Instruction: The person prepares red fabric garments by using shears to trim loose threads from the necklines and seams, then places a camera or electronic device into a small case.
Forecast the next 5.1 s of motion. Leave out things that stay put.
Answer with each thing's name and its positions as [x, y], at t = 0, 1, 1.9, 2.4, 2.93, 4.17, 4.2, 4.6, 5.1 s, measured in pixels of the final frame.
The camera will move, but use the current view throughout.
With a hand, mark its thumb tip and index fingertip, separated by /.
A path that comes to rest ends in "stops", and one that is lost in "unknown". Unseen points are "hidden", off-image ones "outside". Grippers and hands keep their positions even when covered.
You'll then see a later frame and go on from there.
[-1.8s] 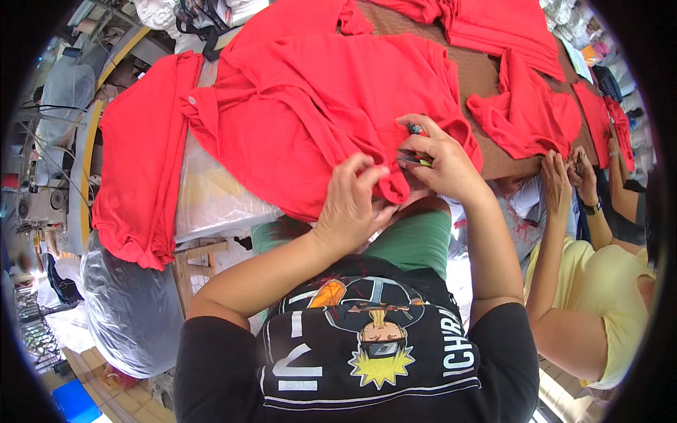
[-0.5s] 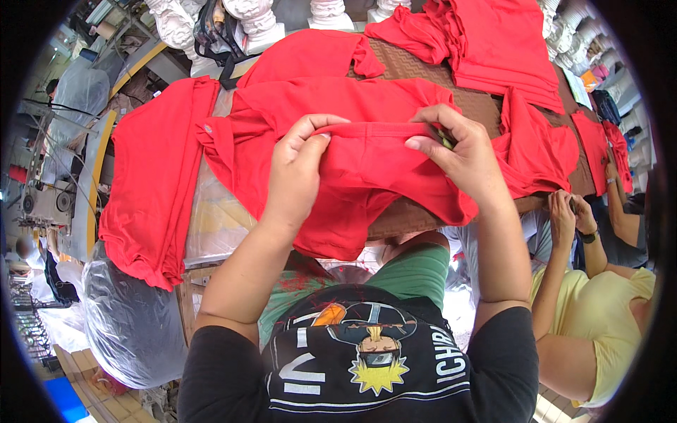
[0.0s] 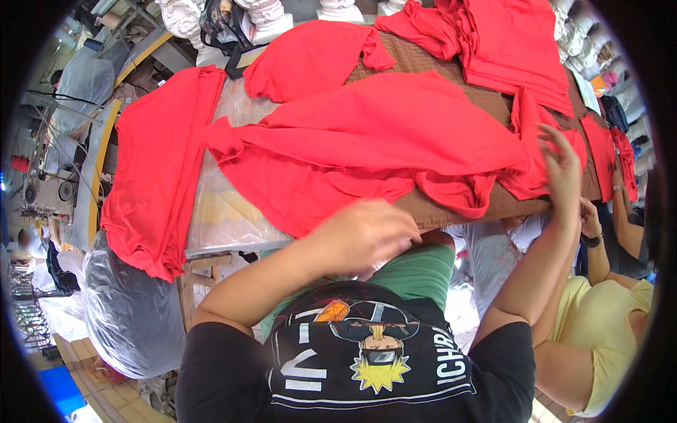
red T-shirt: [365, 143] [371, 153] [373, 155] [373, 156] [375, 157] [370, 162] stops
yellow-handled thread snips: [449, 154] [444, 184] [425, 196] [423, 202] [421, 209] [394, 223] [394, 223] [399, 219] [390, 223]
left hand: [402, 245]/[411, 238] [338, 174]/[344, 164] [360, 185]/[358, 181] [363, 206]/[365, 184] [364, 197]/[363, 194] [363, 228]/[365, 221] stops
right hand: [543, 144]/[539, 127] [420, 179]/[425, 173] [403, 194]/[407, 180] [406, 203]/[408, 187] [400, 208]/[401, 188] [389, 231]/[394, 217] [389, 230]/[394, 217] [391, 223]/[396, 212] [385, 228]/[390, 216]

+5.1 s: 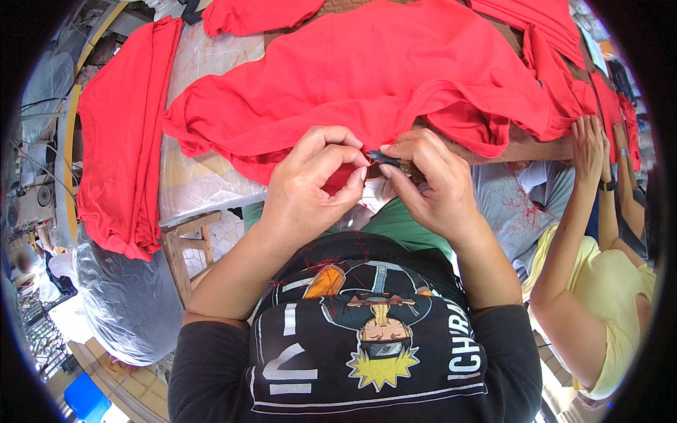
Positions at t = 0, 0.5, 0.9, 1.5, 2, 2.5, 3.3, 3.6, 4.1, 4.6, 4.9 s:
red T-shirt: [365, 85] [368, 77] [363, 76] [376, 77] [372, 66] [372, 68] [373, 68] [375, 65] [371, 64] stops
yellow-handled thread snips: [394, 162] [403, 144] [397, 139] [426, 142] [441, 112] [445, 132] [446, 145] [446, 154] [478, 133] [457, 135] [455, 135]
left hand: [358, 174]/[359, 163] [343, 111]/[350, 111] [357, 146]/[361, 147] [370, 134]/[380, 102] [389, 127]/[385, 101] [381, 115]/[379, 93] [409, 129]/[414, 107] [418, 125]/[417, 118] [428, 119]/[418, 122] [424, 122]/[414, 121] [422, 115]/[413, 115]
right hand: [388, 169]/[394, 154] [392, 154]/[398, 137] [388, 146]/[392, 125] [407, 146]/[406, 124] [404, 113]/[401, 104] [414, 131]/[411, 118] [423, 141]/[416, 121] [428, 154]/[417, 133] [468, 149]/[470, 120] [449, 148]/[453, 125] [452, 147]/[453, 127]

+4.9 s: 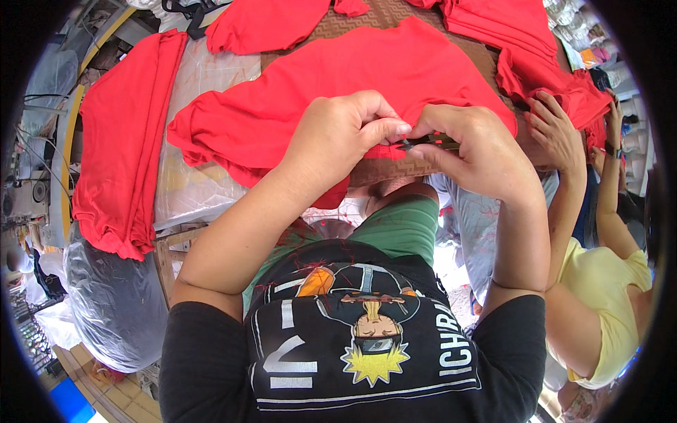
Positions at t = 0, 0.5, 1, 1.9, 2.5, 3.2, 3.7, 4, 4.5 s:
red T-shirt: [349, 85] [344, 82] [395, 95] [395, 95] [343, 126] [317, 43] [318, 50] [326, 59] [336, 61]
yellow-handled thread snips: [425, 141] [436, 141] [465, 147] [382, 227] [417, 148] [461, 108] [426, 128] [457, 109] [439, 109]
left hand: [396, 126]/[389, 126] [397, 130]/[393, 132] [384, 160]/[398, 158] [309, 200]/[315, 190] [371, 217]/[362, 175] [362, 112]/[375, 74] [360, 107]/[376, 61] [373, 120]/[390, 82] [362, 96]/[366, 97]
right hand: [422, 152]/[423, 135] [427, 151]/[427, 134] [450, 157]/[452, 133] [384, 235]/[369, 220] [409, 152]/[396, 128] [407, 89]/[416, 68] [402, 110]/[397, 96] [408, 100]/[417, 88] [421, 123]/[431, 90]

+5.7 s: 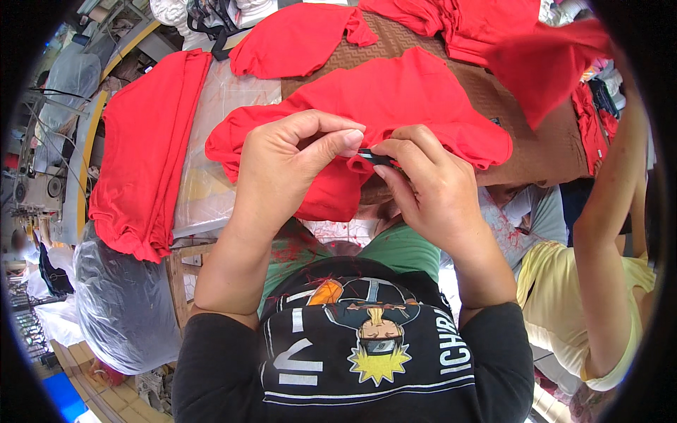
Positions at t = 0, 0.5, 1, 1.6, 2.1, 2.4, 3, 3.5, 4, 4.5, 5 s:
red T-shirt: [360, 111] [365, 125] [353, 105] [382, 100] [379, 65] [312, 55] [313, 94] outside outside [324, 86] [252, 21]
yellow-handled thread snips: [378, 159] [474, 133] [527, 115] [504, 137] [592, 160] [504, 6] [486, 115] stops
left hand: [351, 136]/[356, 127] [316, 195]/[340, 176] [215, 30]/[235, 1] [276, 312]/[312, 285] [110, 44]/[133, 27] [147, 12]/[186, 9] [210, 78]/[215, 84] [114, 3]/outside [116, 58]/[132, 46] [225, 149]/[215, 153] [39, 144]/[57, 112]
right hand: [386, 170]/[387, 153] [460, 135]/[468, 113] [504, 112]/[515, 95] [478, 126]/[488, 119] [562, 149]/[556, 130] outside [421, 85]/[415, 88] unknown

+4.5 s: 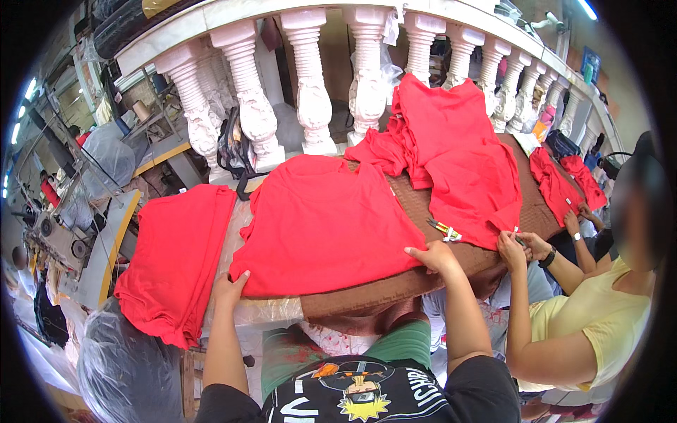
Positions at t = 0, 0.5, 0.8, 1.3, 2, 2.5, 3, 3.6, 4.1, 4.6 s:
red T-shirt: [323, 227] [281, 198] [207, 239] [196, 254] stops
red T-shirt: [305, 181] [305, 181] [305, 181] [305, 181] [303, 189] [311, 190] [310, 170] [271, 195] [336, 194] [325, 201]
left hand: [247, 272]/[237, 274] [117, 215]/[134, 200] [84, 239]/[88, 229] [157, 317]/[138, 315] [266, 177]/[261, 173] [285, 199]/[266, 200] [297, 101]/[299, 98] [117, 116]/[127, 107] [170, 131]/[188, 122] [236, 185]/[242, 173]
right hand: [410, 250]/[426, 260] [467, 133]/[448, 126] [337, 100]/[326, 103] [303, 214]/[301, 209] [343, 237]/[342, 229] [357, 214]/[356, 210] [367, 208]/[360, 210] [383, 159]/[393, 172] [456, 116]/[437, 122] [432, 173]/[415, 166]

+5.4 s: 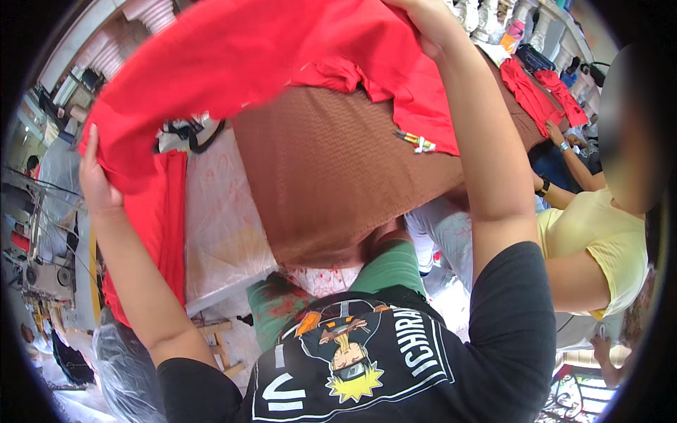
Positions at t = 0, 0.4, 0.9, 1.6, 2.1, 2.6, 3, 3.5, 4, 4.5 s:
red T-shirt: [243, 53] [299, 178] [303, 181] [291, 180] [276, 190] [281, 197] stops
yellow-handled thread snips: [416, 141] [410, 137] [415, 139] [410, 126] [361, 183] [355, 204] [356, 207] [349, 209] [348, 187] [346, 201]
left hand: [94, 130]/[108, 119] [235, 203]/[220, 190] [337, 242]/[342, 224] [278, 200]/[279, 195] [320, 219]/[316, 204] [337, 218]/[333, 208] [331, 206]/[328, 203] [331, 206]/[329, 204] [312, 228]/[308, 221] [322, 214]/[319, 209]
right hand: outside [409, 137]/[416, 125] [418, 143]/[421, 136] [415, 128]/[410, 125] [352, 190]/[356, 186] [348, 209]/[355, 212] [350, 212]/[358, 217] [343, 215]/[354, 214] [343, 196]/[351, 200] [339, 207]/[347, 214]

